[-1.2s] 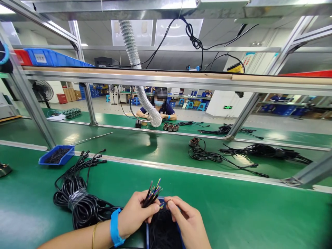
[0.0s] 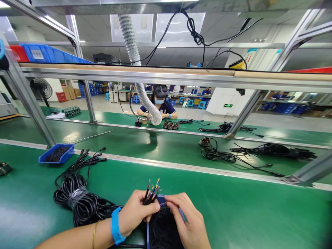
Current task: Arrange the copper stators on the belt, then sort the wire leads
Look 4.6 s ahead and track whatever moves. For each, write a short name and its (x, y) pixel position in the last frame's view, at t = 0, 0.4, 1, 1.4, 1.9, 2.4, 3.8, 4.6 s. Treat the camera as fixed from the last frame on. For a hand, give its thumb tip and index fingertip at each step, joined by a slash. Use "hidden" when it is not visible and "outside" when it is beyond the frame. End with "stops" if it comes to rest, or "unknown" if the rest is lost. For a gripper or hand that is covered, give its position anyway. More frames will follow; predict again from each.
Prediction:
bunch of black cables with colored wire leads: (150, 196) (151, 196) (152, 200) (152, 198) (153, 203) (153, 203) (154, 197) (158, 196)
left hand: (162, 206)/(157, 211) (164, 206)/(157, 212) (167, 212)/(158, 214) (166, 210)/(158, 213) (165, 217)/(157, 218) (165, 217)/(158, 217) (165, 207)/(161, 206) (173, 208)/(166, 208)
right hand: (170, 203)/(163, 200) (170, 205)/(164, 203) (170, 208)/(162, 200) (168, 205)/(167, 198) (167, 207)/(164, 196) (166, 207)/(163, 198) (164, 238)/(164, 241) (168, 204)/(162, 207)

